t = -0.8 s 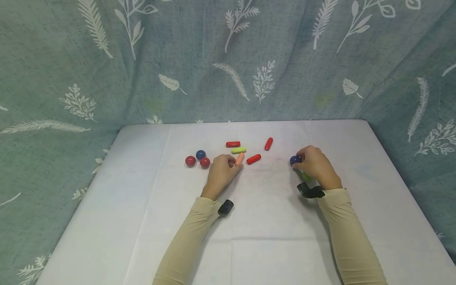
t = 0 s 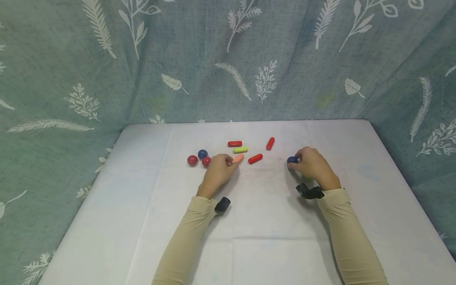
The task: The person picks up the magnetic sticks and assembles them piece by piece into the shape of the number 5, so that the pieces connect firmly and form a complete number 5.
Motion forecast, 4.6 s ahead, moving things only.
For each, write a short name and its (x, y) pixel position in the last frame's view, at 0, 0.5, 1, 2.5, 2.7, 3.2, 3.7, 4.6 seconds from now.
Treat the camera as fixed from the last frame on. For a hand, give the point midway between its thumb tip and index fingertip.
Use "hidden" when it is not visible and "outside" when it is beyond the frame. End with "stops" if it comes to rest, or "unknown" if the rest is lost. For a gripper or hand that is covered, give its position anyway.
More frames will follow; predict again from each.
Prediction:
peach magnetic stick: (237, 159) (238, 162) (244, 167) (251, 175) stops
blue magnetic ball: (292, 162) (282, 162) (274, 165) (265, 173) stops
left hand: (228, 163) (227, 166) (233, 172) (238, 176) stops
right hand: (283, 163) (274, 164) (265, 166) (255, 175) stops

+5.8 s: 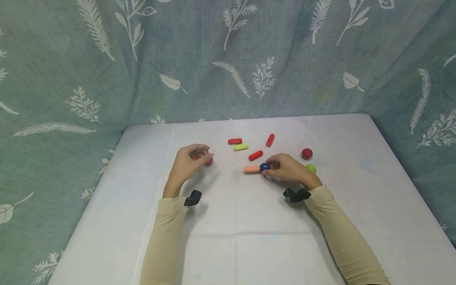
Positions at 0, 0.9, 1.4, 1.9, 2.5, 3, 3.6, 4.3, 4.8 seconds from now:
red magnetic ball: (193, 159) (193, 159) (193, 159) (193, 158) (195, 154) (203, 152) (215, 155) (227, 162) (231, 166)
left hand: (202, 153) (182, 150) (183, 155) (185, 158) (187, 156) (196, 153) (207, 156) (219, 163) (224, 166)

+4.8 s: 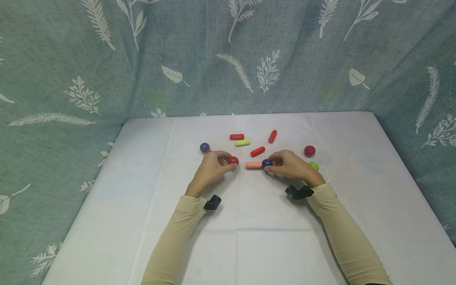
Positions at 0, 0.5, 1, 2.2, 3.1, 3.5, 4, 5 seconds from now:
left hand: (226, 162) (229, 165) (231, 165) (233, 165) (233, 165) (233, 164) (233, 165) (222, 136)

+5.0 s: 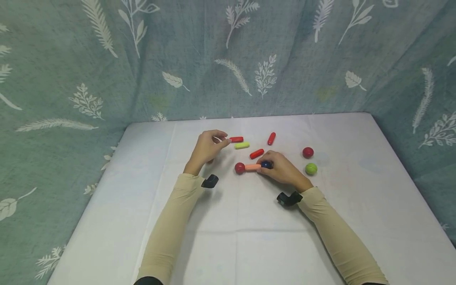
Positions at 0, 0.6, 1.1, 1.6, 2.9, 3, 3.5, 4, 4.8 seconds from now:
red magnetic stick: (237, 139) (237, 139) (237, 140) (239, 139) (228, 149) (229, 152) (231, 165) (233, 173) (236, 178)
left hand: (221, 139) (224, 131) (226, 138) (228, 141) (220, 149) (220, 152) (223, 165) (225, 174) (228, 179)

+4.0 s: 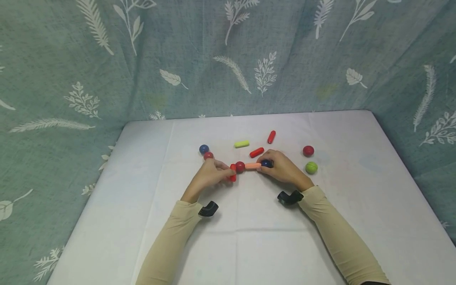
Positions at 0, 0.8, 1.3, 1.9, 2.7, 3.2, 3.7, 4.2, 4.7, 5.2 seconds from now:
right hand: (249, 167) (249, 167) (249, 167) (249, 167) (248, 167) (248, 167) (248, 167) (250, 164) (264, 149) (292, 147)

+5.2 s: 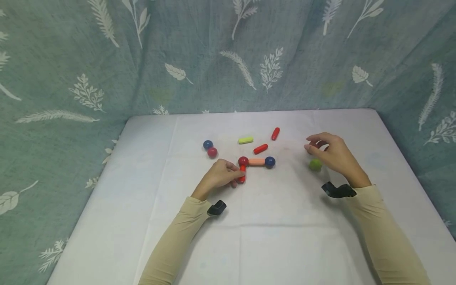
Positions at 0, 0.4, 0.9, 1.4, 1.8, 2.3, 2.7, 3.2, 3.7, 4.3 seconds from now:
lime green magnetic ball: (316, 165) (316, 165) (315, 165) (306, 165) (290, 163) (268, 169) (255, 178) (247, 185) (245, 187) (243, 186)
right hand: (297, 144) (306, 157) (306, 165) (297, 165) (281, 164) (259, 170) (246, 179) (237, 187) stops

